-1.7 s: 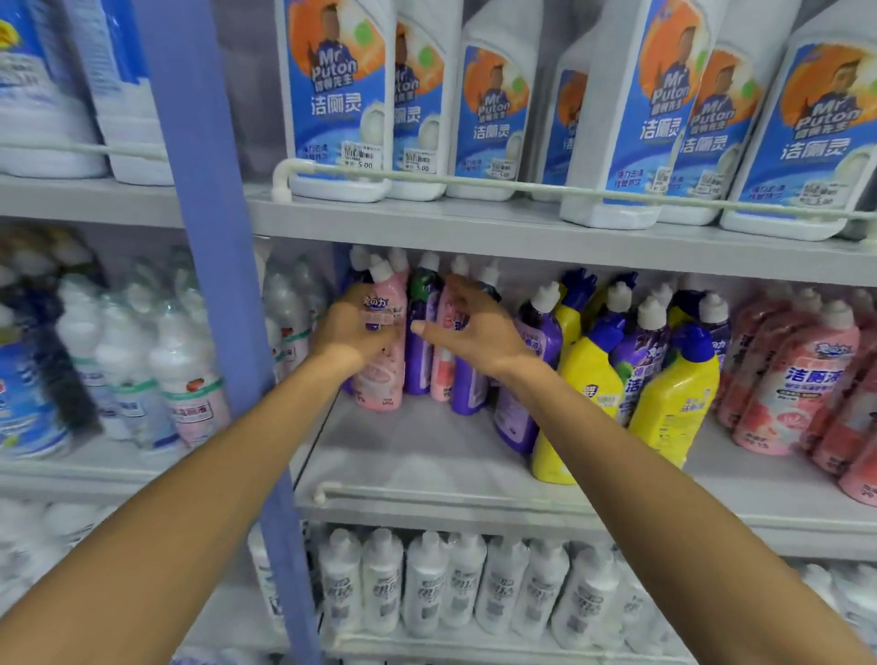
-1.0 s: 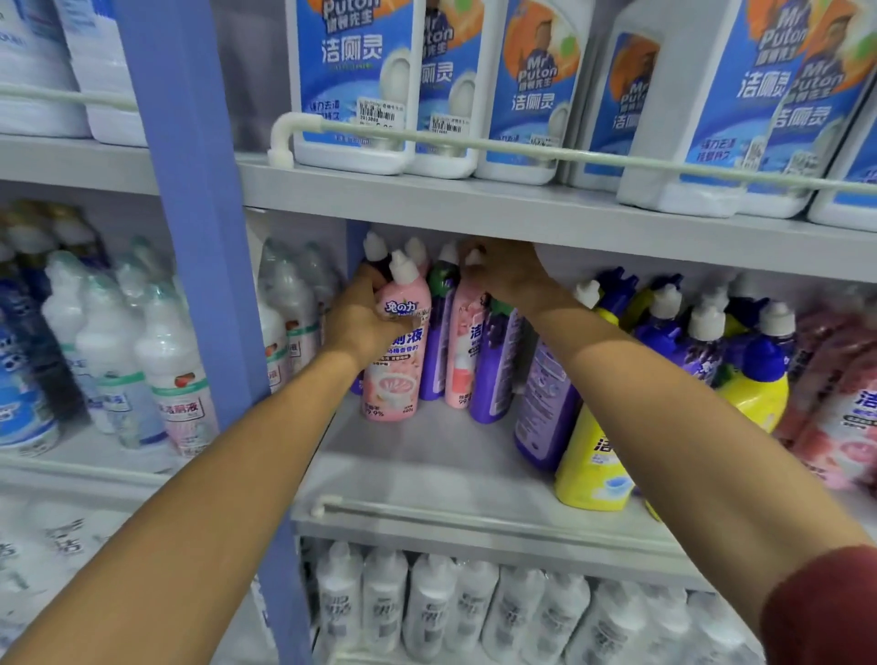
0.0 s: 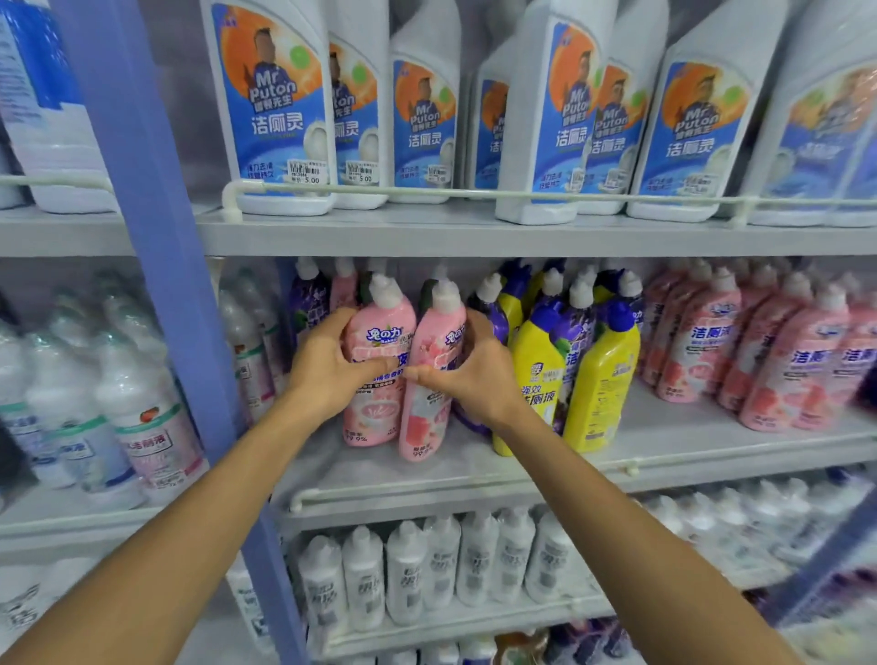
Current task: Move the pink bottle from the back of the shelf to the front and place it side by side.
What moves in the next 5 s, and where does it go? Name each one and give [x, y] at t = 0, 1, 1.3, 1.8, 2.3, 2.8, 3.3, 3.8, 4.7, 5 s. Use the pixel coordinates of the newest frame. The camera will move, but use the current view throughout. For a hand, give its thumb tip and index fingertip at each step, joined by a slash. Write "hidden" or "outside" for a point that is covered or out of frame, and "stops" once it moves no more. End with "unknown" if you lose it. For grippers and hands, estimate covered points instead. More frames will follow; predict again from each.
pink cleaner bottle: [375, 367] [735, 352] [708, 362] [713, 352] stops
pink cleaner bottle: [432, 374] [763, 365] [758, 372] [752, 373] [751, 368] [747, 366] stops
left hand: [402, 365]/[380, 328] [762, 353]/[726, 326] [731, 355]/[690, 335] [738, 360]/[706, 343] [710, 352]/[700, 337] [717, 348]/[708, 334] [707, 350]/[709, 335] [712, 355]/[704, 331] [523, 393]/[486, 354] [404, 381]/[380, 346]
right hand: [409, 371]/[453, 315] [760, 350]/[789, 311] [751, 361]/[792, 320] [750, 373]/[785, 350] [749, 365]/[793, 350] [741, 363]/[791, 348] [736, 363]/[797, 345] [738, 366]/[777, 350] [650, 383]/[608, 332] [473, 371]/[464, 323]

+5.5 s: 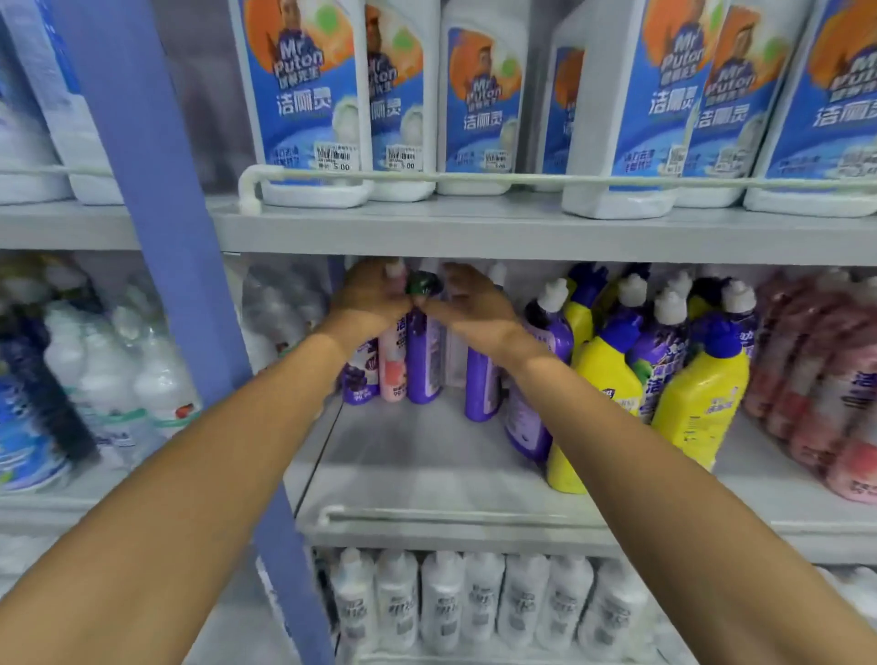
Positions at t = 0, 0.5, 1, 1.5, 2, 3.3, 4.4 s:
pink cleaner bottle: [393, 340] [396, 344] [411, 384] [423, 390] [660, 414] outside outside
purple cleaner bottle: [425, 340] [427, 346] [461, 383] [472, 388] [721, 415] [769, 398] [769, 398]
left hand: [413, 302]/[405, 291] [404, 274]/[399, 268] [423, 309]/[413, 288] [440, 387]/[432, 367] [688, 418]/[678, 384] outside outside
right hand: [415, 297]/[438, 273] [418, 278]/[426, 270] [449, 319]/[464, 290] [463, 381]/[481, 369] [755, 417]/[755, 409] outside outside

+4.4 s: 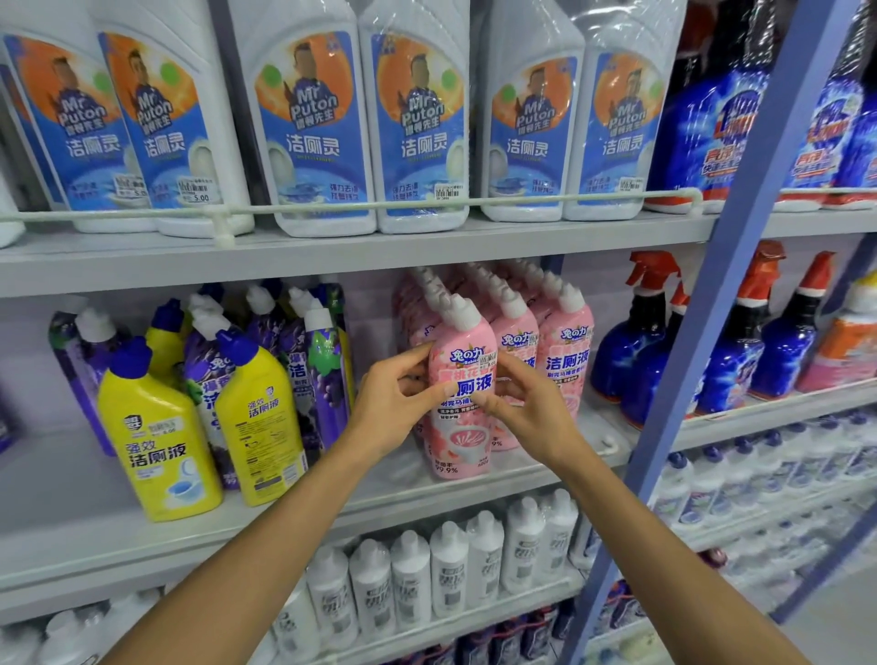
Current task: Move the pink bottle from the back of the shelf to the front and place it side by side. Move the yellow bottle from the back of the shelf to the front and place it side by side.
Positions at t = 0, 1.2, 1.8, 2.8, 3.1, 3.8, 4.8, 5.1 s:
yellow bottle with blue cap: [158, 439] [158, 439] [158, 439] [158, 439] [154, 443] [134, 447] outside outside
yellow bottle with blue cap: [260, 422] [260, 422] [260, 422] [260, 422] [253, 426] [249, 431] outside outside
left hand: [457, 387]/[452, 345] [450, 406]/[431, 368] [451, 406]/[435, 378] [255, 457]/[249, 400] [117, 466]/[101, 397] [109, 440]/[88, 394] outside outside
right hand: [474, 392]/[477, 355] [463, 405]/[470, 366] [465, 400]/[474, 367] [357, 449]/[398, 382] [197, 454]/[243, 372] [190, 418]/[234, 354] outside outside

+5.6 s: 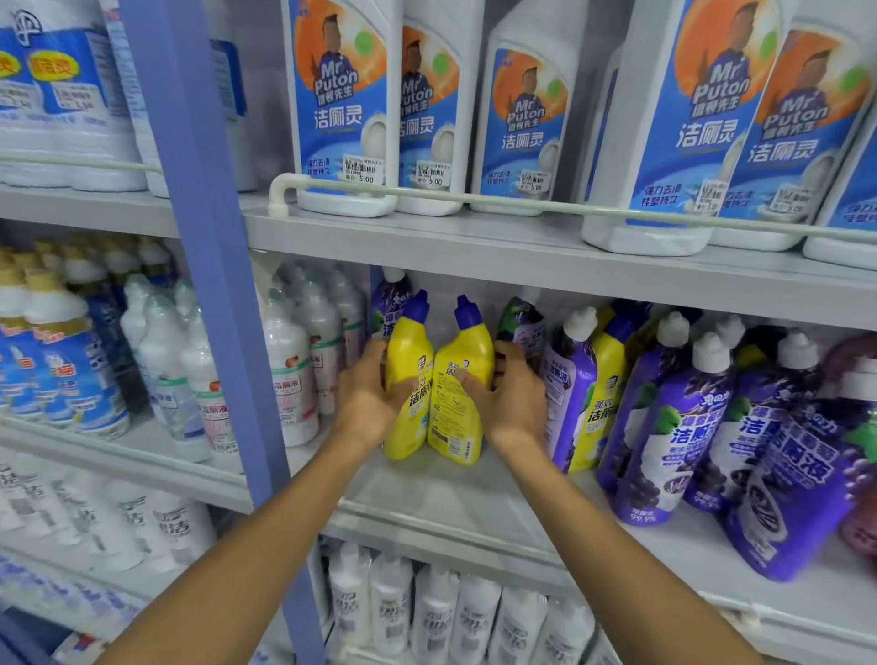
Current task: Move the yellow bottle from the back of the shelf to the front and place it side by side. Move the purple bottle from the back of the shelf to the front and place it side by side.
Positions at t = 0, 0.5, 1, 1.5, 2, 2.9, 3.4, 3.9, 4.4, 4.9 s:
yellow bottle with blue cap: [407, 380] [418, 353] [421, 304] stops
yellow bottle with blue cap: [460, 384] [452, 357] [454, 337] stops
purple cleaner bottle: [389, 308] [389, 308] [388, 329] [387, 339] [403, 382] [487, 415] [643, 462] [691, 470] [681, 470] [653, 461]
purple cleaner bottle: [521, 336] [521, 336] [502, 363] [505, 362] [501, 401] [555, 438] [726, 483] [772, 486] [772, 470] [772, 470]
purple cleaner bottle: [566, 391] [566, 391] [566, 391] [566, 391] [566, 391] [566, 391] [566, 391] [566, 391] [559, 402] [502, 399]
left hand: [420, 378]/[398, 354] [429, 353]/[415, 339] [409, 306]/[390, 288] [391, 324]/[377, 302] [405, 374]/[395, 337] [487, 433]/[486, 408] [635, 486]/[631, 443] [688, 495]/[658, 458] [601, 405]/[569, 335] [527, 399]/[513, 321]
right hand: [453, 368]/[491, 348] [449, 336]/[469, 344] [470, 332]/[508, 304] [489, 328]/[523, 315] [490, 384]/[509, 333] [554, 466]/[581, 440] [735, 520]/[753, 478] [764, 520]/[801, 478] [702, 440]/[784, 397] [639, 427]/[725, 383]

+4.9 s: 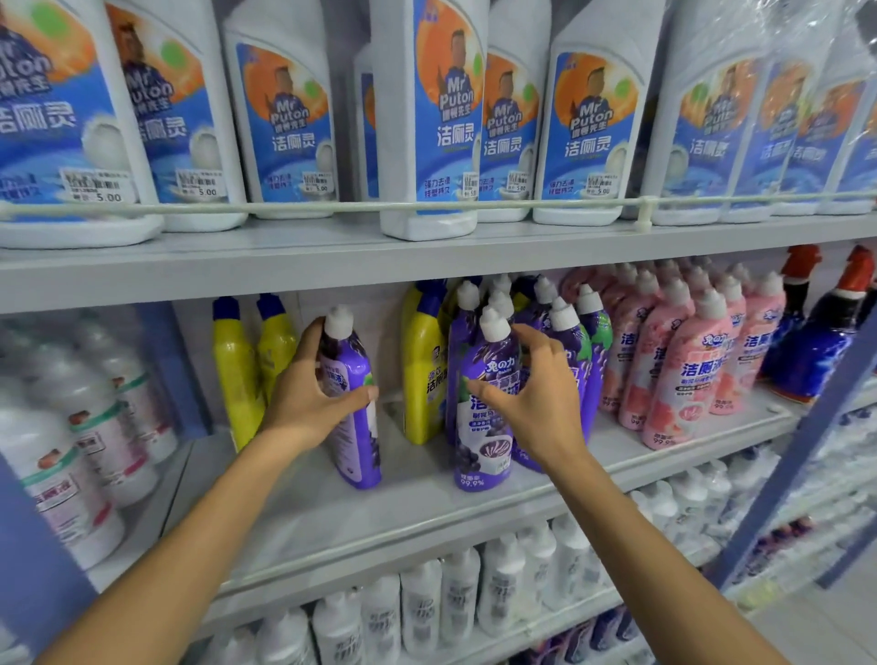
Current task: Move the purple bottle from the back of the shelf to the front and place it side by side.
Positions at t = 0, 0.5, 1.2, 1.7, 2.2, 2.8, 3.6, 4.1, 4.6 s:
purple cleaner bottle: [349, 402] [272, 416] [249, 425] [248, 425] [234, 432] [236, 430] [231, 429] [238, 426] [249, 426]
yellow bottle with blue cap: [423, 367] [423, 367] [406, 378] [342, 393] [294, 398] [274, 391] [256, 389] stops
yellow bottle with blue cap: [411, 308] [411, 308] [411, 308] [411, 308] [411, 308] [411, 308] [404, 354] [341, 379] [301, 387]
left hand: [372, 393]/[336, 323] [307, 407]/[264, 334] [285, 413]/[235, 334] [282, 414]/[234, 334] [263, 423]/[216, 366] [257, 434]/[233, 392] [255, 430]/[229, 391] [259, 431]/[234, 390] [274, 429]/[253, 387]
right hand: [469, 382]/[514, 326] [466, 377]/[508, 327] [387, 338]/[426, 294] [343, 364]/[355, 308] [318, 375]/[319, 350] [289, 374]/[298, 359] [404, 315]/[441, 289] [361, 314]/[370, 313] [290, 364]/[316, 344]

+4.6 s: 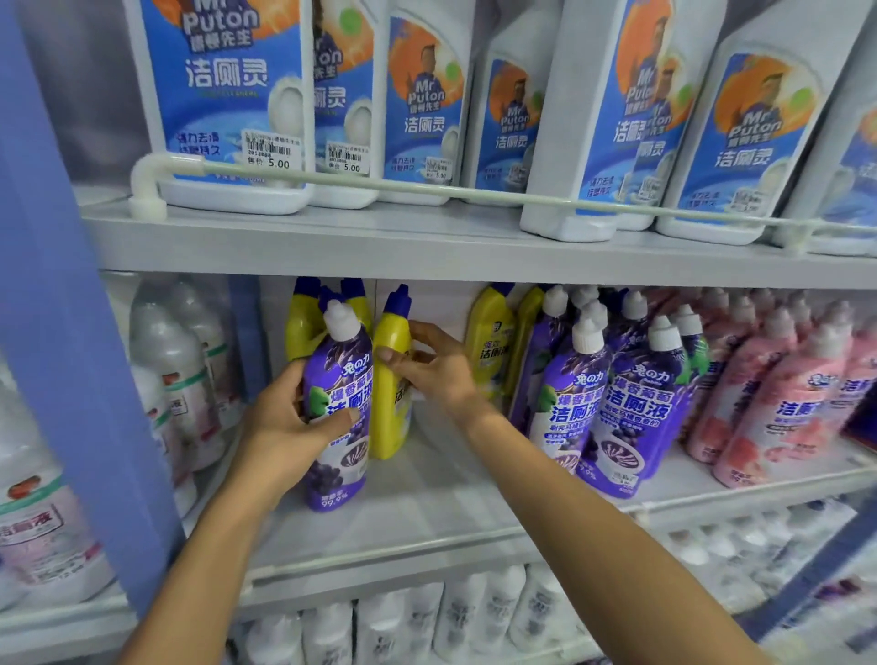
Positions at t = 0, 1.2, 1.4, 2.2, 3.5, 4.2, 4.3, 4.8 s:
purple cleaner bottle: [569, 404] [591, 418] [591, 415] [591, 414] [585, 414] [579, 412] [576, 410] [518, 402]
purple cleaner bottle: [337, 409] [538, 403] [538, 400] [538, 399] [538, 399] [535, 392] [535, 393] [471, 403]
yellow bottle with blue cap: [488, 343] [488, 343] [488, 343] [494, 341] [337, 410] stops
left hand: [363, 415]/[345, 370] [559, 410]/[547, 364] [556, 405]/[549, 369] [512, 325]/[502, 319] [348, 382]/[324, 336] [548, 398]/[531, 361] [548, 401]/[527, 374] [490, 413]/[457, 386]
right hand: [379, 351]/[398, 333] [581, 418]/[637, 376] [578, 417]/[636, 375] [580, 420]/[635, 376] [574, 422]/[623, 385] [574, 424]/[617, 389] [572, 423]/[614, 391] [511, 415]/[558, 389]

